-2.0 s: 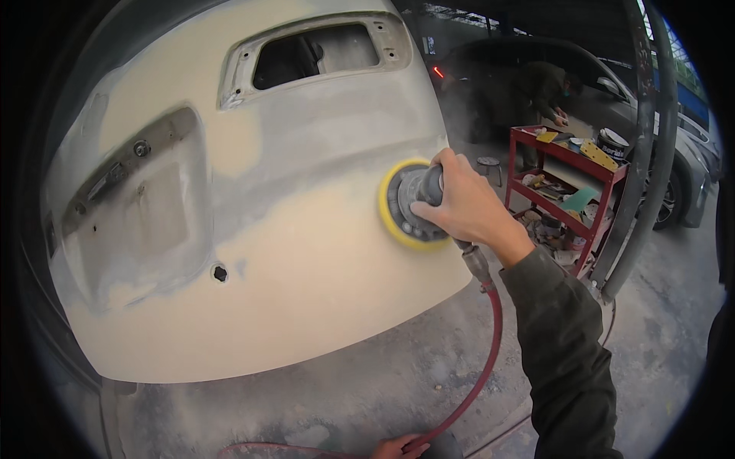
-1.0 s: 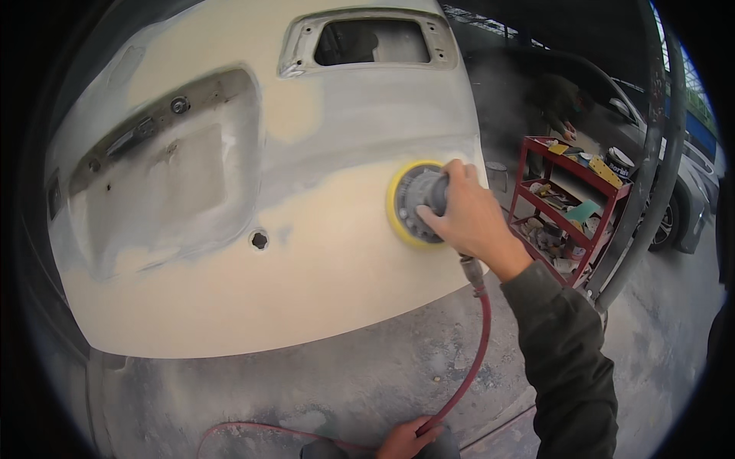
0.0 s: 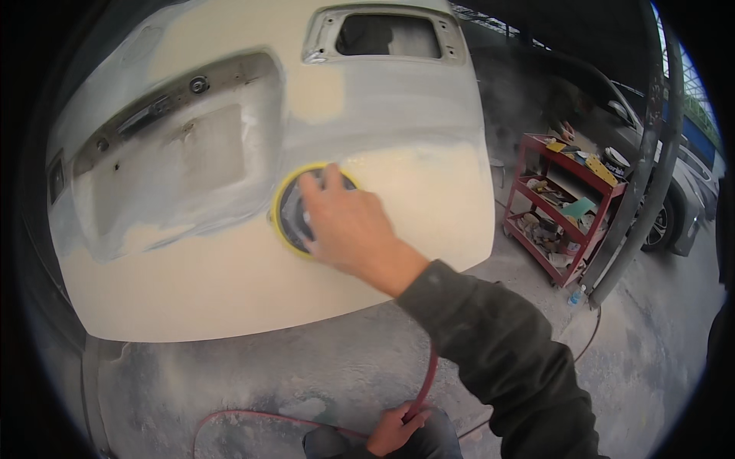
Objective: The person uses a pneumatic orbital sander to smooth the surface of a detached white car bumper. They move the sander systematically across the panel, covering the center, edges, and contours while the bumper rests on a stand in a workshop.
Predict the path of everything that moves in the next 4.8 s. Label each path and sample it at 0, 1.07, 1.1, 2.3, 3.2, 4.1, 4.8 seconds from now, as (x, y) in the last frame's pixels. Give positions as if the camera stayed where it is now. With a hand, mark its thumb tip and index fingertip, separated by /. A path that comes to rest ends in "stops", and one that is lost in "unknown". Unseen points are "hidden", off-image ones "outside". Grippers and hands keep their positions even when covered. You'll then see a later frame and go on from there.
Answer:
orbital sander with yellow pad: (312, 210) (457, 194) (455, 197) (303, 263) (379, 267) (363, 307) (333, 322)
red air hose: (424, 392) (446, 388) (447, 391) (409, 413) (417, 414) (405, 436) (398, 391)
left hand: (429, 416)/(428, 405) (439, 415)/(438, 403) (439, 417)/(439, 405) (420, 426)/(418, 413) (421, 431)/(418, 422) (413, 442)/(409, 435) (404, 443)/(402, 431)
right hand: (318, 228)/(318, 187) (448, 195)/(473, 168) (449, 198)/(474, 172) (296, 292)/(299, 261) (373, 289)/(390, 262) (359, 331)/(368, 307) (331, 352)/(331, 334)

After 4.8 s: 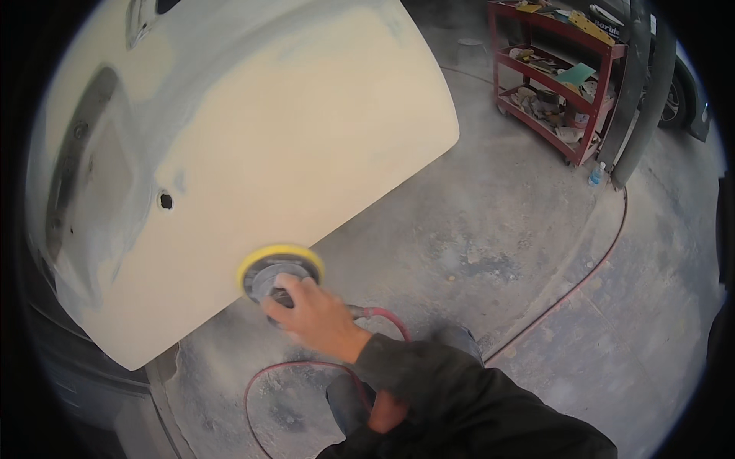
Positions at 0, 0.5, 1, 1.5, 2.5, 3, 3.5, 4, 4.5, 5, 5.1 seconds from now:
orbital sander with yellow pad: (279, 279) (352, 235) (411, 189) (401, 185) (296, 128) (263, 108) (240, 209) (266, 276) (193, 327) (282, 376) (301, 365)
red air hose: (400, 326) (427, 376) (457, 351) (480, 340) (460, 324) (443, 319) (439, 334) (441, 361) (367, 400) (435, 417) (445, 419)
left hand: (416, 386)/(412, 372) (439, 385)/(433, 376) (459, 374)/(454, 362) (486, 375)/(481, 356) (466, 361)/(465, 337) (448, 349)/(446, 330) (449, 367)/(446, 350) (449, 382)/(442, 376) (380, 399)/(374, 402) (441, 422)/(438, 414) (449, 426)/(446, 417)
right hand: (290, 312)/(276, 295) (353, 269)/(359, 236) (406, 211)/(428, 178) (404, 197)/(424, 160) (303, 150)/(312, 98) (269, 124)/(277, 75) (257, 232)/(242, 198) (283, 301)/(263, 284) (205, 347)/(189, 344) (288, 380)/(263, 354) (308, 370)/(292, 336)

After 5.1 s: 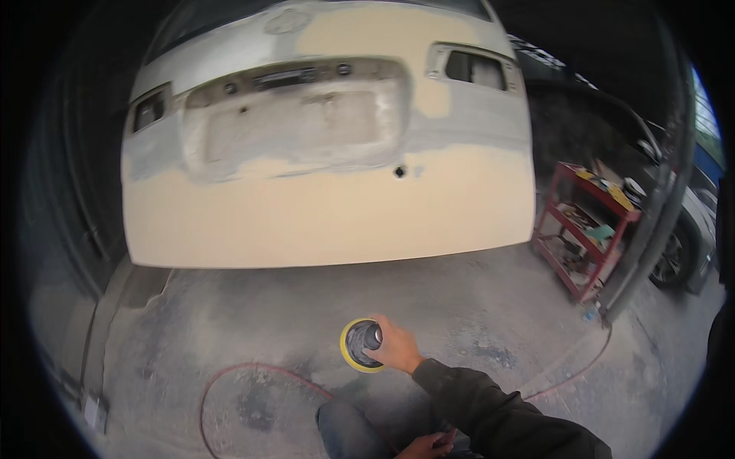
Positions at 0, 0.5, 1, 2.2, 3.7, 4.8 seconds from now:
orbital sander with yellow pad: (364, 343) (493, 353) (505, 382) (508, 342) (517, 217) (512, 187)
red air hose: (448, 437) (467, 445) (481, 448) (518, 393) (540, 307) (544, 273)
left hand: (451, 443)/(449, 437) (388, 310)/(386, 302) (392, 252)/(394, 254) (440, 250)/(437, 254) (549, 308)/(540, 303) (556, 285)/(547, 274)
right hand: (367, 350)/(373, 316) (487, 364)/(517, 349) (497, 391)/(519, 384) (509, 348)/(516, 336) (518, 233)/(521, 209) (513, 199)/(516, 174)

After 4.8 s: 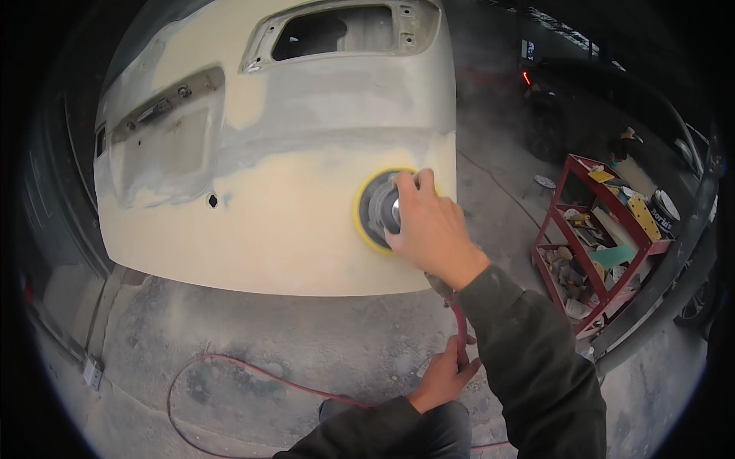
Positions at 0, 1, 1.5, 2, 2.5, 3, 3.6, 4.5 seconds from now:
orbital sander with yellow pad: (390, 210) (328, 191) (376, 213) (387, 227) (414, 248) (412, 265) (387, 296) (446, 260)
red air hose: (462, 340) (345, 391) (428, 348) (448, 352) (444, 365) (436, 375) (315, 391) (424, 376)
left hand: (474, 362)/(467, 342) (430, 355)/(427, 332) (441, 372)/(434, 352) (463, 378)/(451, 360) (457, 390)/(446, 369) (449, 393)/(439, 377) (414, 408)/(410, 395) (433, 398)/(425, 384)
right hand: (394, 229)/(401, 188) (321, 220)/(317, 176) (372, 239)/(378, 202) (394, 259)/(399, 220) (416, 272)/(430, 238) (410, 290)/(424, 258) (378, 328)/(386, 302) (433, 276)/(459, 255)

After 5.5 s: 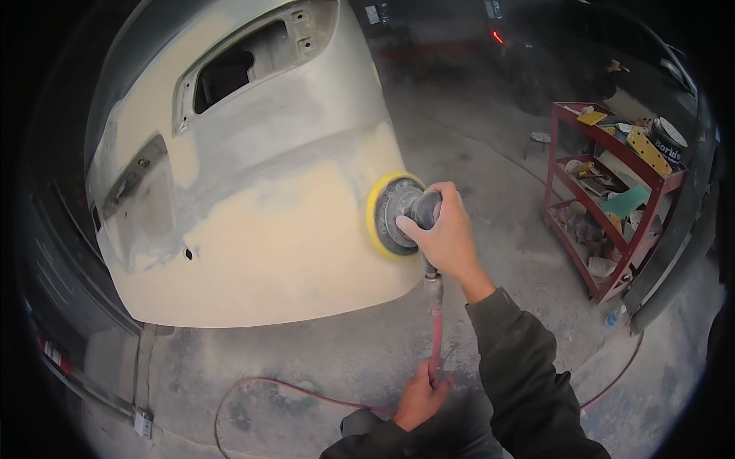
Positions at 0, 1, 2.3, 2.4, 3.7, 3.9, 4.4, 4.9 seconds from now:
orbital sander with yellow pad: (402, 215) (390, 178) (337, 269) (340, 283) (368, 325) (376, 309) (326, 310) (411, 307)
red air hose: (436, 353) (448, 333) (339, 403) (338, 403) (328, 408) (327, 408) (328, 409) (430, 405)
left hand: (450, 380)/(439, 362) (466, 359)/(449, 340) (456, 389)/(445, 371) (454, 396)/(444, 379) (447, 419)/(437, 406) (448, 419)/(435, 412) (424, 424)/(419, 413) (446, 426)/(428, 421)
right hand: (398, 227)/(424, 194) (388, 186)/(411, 150) (335, 300)/(326, 273) (337, 311)/(328, 287) (369, 351)/(362, 331) (375, 339)/(372, 317) (322, 339)/(315, 319) (407, 321)/(433, 295)

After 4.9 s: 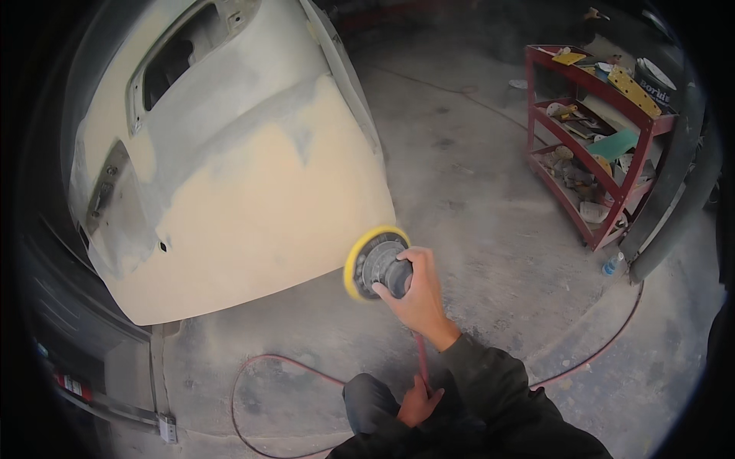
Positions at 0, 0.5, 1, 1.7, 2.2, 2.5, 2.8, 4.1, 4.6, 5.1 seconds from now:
orbital sander with yellow pad: (380, 266) (376, 238) (429, 326) (446, 338) (467, 322) (475, 312) (473, 318) (384, 238) (377, 247) (368, 197)
red air hose: (424, 367) (428, 359) (454, 403) (437, 418) (475, 395) (475, 385) (469, 388) (426, 346) (415, 353) (446, 296)
left hand: (442, 388)/(425, 384) (445, 379)/(428, 368) (347, 327)/(336, 297) (350, 261)/(322, 222) (377, 207)/(368, 162) (383, 273)/(384, 228) (361, 155)/(341, 114) (457, 319)/(447, 322) (451, 326)/(438, 321) (466, 300)/(449, 300)
right hand: (379, 282)/(401, 251) (376, 259)/(397, 222) (427, 336)/(449, 308) (445, 349)/(471, 328) (467, 331)/(485, 313) (477, 320)/(487, 300) (477, 326)/(482, 305) (389, 256)/(398, 221) (379, 275)/(387, 236) (376, 224)/(380, 183)

